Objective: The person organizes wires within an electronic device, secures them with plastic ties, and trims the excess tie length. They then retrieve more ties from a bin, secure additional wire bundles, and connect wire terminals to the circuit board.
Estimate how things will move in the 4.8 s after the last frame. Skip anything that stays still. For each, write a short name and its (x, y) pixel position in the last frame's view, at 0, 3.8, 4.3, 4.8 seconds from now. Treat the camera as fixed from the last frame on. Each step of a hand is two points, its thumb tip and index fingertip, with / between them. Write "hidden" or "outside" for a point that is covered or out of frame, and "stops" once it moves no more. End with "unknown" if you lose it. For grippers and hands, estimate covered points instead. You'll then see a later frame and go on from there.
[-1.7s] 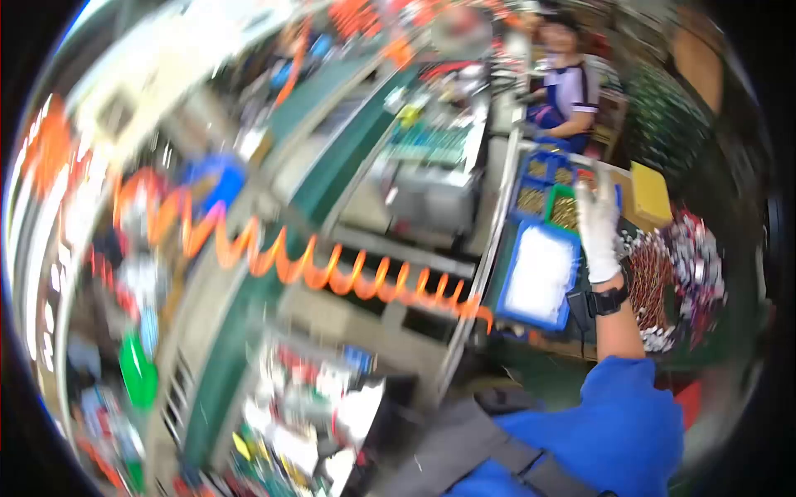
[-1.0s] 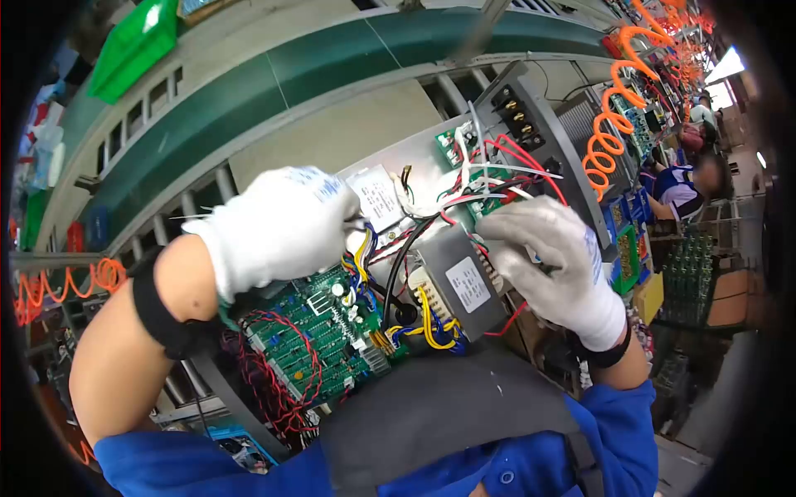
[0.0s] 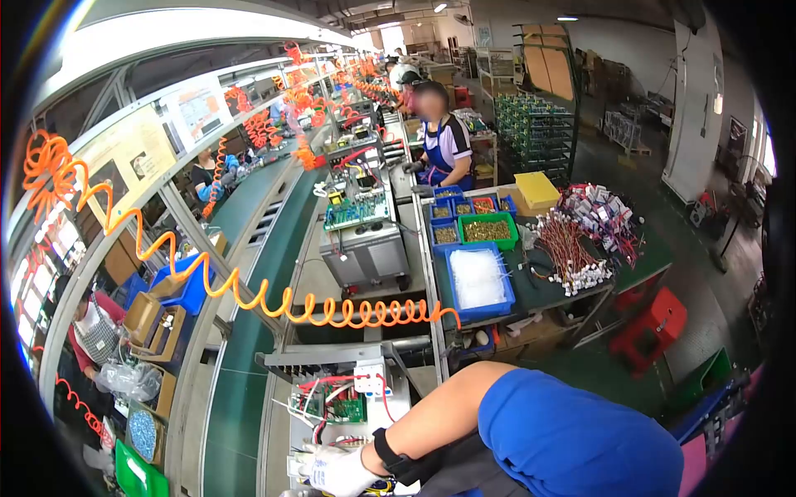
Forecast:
right hand: outside/(323, 493) (342, 493)/(333, 482) (331, 483)/(321, 474) (333, 487)/(332, 478)

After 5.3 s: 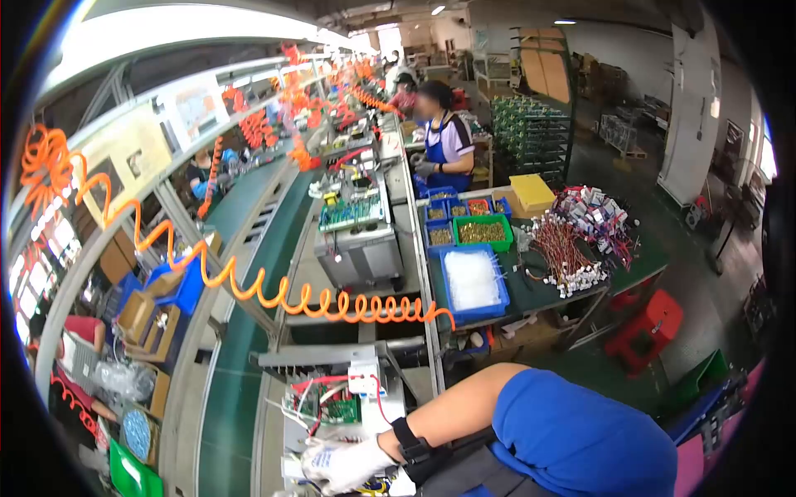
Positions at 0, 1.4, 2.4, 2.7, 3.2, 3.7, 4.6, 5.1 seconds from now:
white plastic cable tie: hidden hidden (411, 406) (444, 425) outside outside outside outside

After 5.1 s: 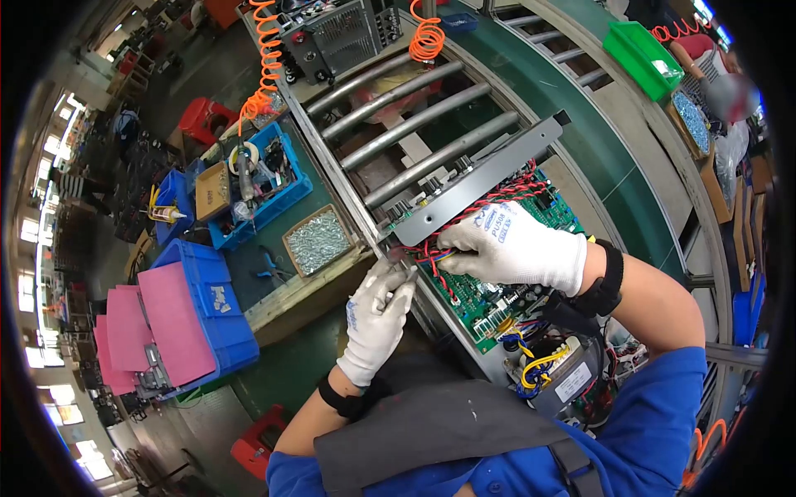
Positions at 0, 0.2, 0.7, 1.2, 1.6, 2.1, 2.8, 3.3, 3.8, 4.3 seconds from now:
red and black twisted wire bundle: (445, 234) (448, 237) (455, 233) (452, 232) (458, 227) (455, 231) (454, 229) (462, 227) (454, 232) (466, 223)
white plastic cable tie: (377, 306) (376, 305) (373, 304) (383, 298) (391, 293) (437, 275) (445, 271) (462, 292) (456, 283) (463, 287)
left hand: (407, 293)/(408, 280) (420, 303)/(426, 287) (428, 327)/(443, 304) (445, 300)/(446, 279) (450, 323)/(461, 299) (451, 279)/(453, 277) (452, 285)/(448, 279) (449, 295)/(451, 277) (453, 301)/(451, 292) (449, 280)/(441, 242)
right hand: (455, 271)/(451, 250) (468, 280)/(454, 259) (466, 276)/(453, 257) (460, 260)/(447, 231) (453, 263)/(442, 237) (454, 259)/(455, 250) (452, 246)/(447, 251) (480, 284)/(468, 273) (467, 285)/(458, 274) (498, 331)/(492, 325)

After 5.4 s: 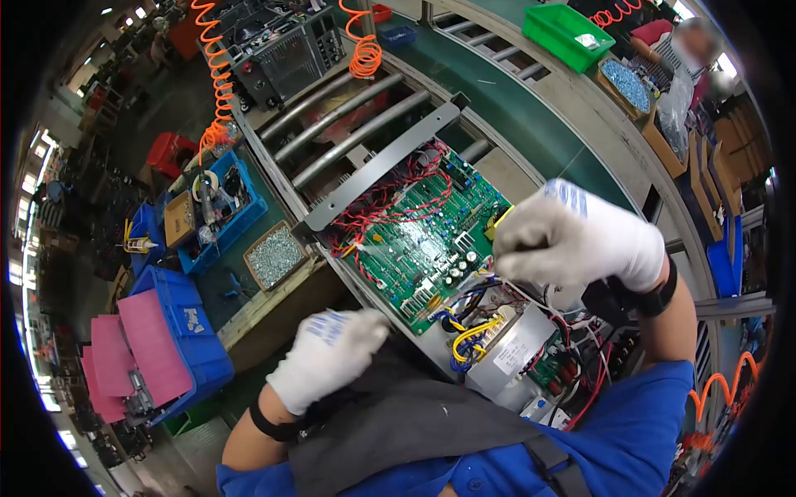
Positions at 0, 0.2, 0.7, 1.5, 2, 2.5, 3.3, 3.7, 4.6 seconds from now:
white plastic cable tie: hidden (433, 290) (379, 298) (384, 298) (408, 265) (397, 238) (396, 231) (376, 217) (395, 218)
left hand: (383, 323)/(388, 308) (414, 309)/(418, 287) (389, 275)/(395, 274) (393, 273)/(394, 270) (409, 231)/(405, 228) (396, 221)/(400, 221) (396, 224)/(399, 231) (396, 240)/(395, 223) (407, 235)/(401, 228)
right hand: (498, 270)/(514, 268) (462, 278)/(479, 277) (396, 219)/(372, 188) (405, 206)/(388, 197) (413, 209)/(402, 194) (421, 192)/(405, 183) (388, 206)/(381, 200) (414, 192)/(408, 185) (421, 223)/(413, 218)

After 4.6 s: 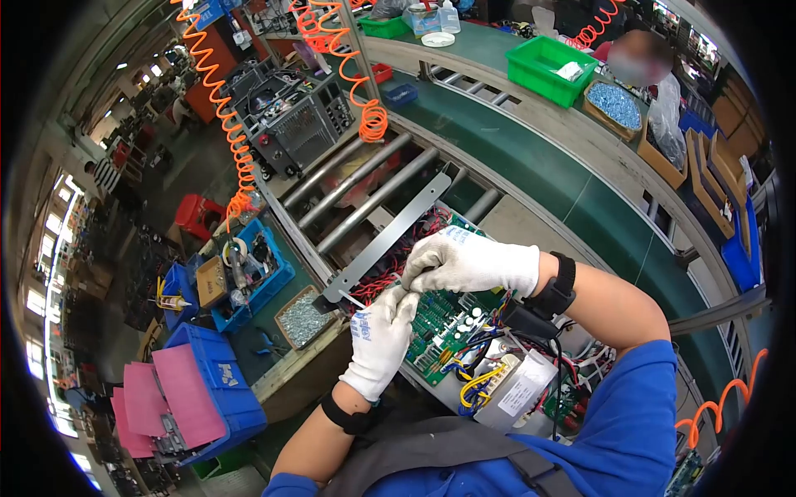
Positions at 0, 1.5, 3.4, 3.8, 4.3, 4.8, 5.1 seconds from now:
white plastic cable tie: (400, 286) (396, 242) stops
small bunch of white cable ties: hidden hidden hidden outside outside outside (454, 496)
left hand: (412, 300)/(408, 294) (286, 275)/(271, 229) unknown
right hand: (420, 290)/(414, 286) (589, 103)/(584, 16) unknown

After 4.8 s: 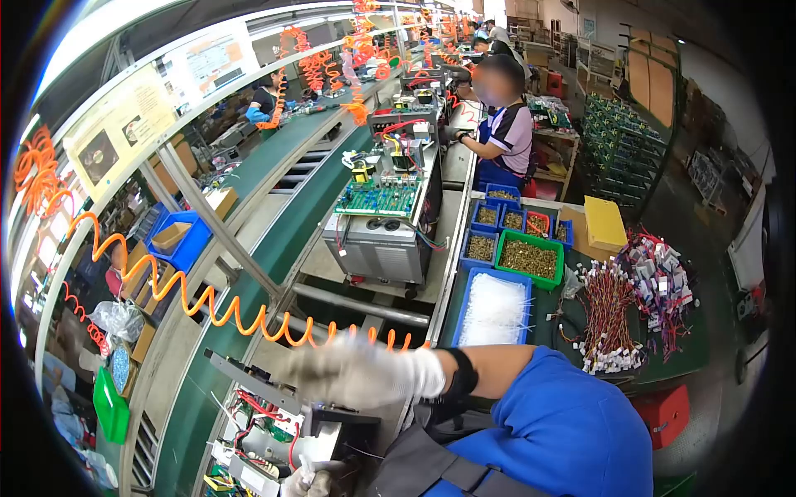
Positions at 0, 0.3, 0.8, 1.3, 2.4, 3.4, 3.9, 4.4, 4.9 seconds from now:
small bunch of white cable ties: (307, 470) outside outside hidden hidden outside outside outside outside
left hand: (326, 479)/(332, 470) (331, 493)/(335, 480) outside unknown
right hand: (305, 393)/(280, 366) (276, 488)/(251, 484) outside (179, 359)/(189, 345) (183, 441)/(170, 440) outside outside outside outside

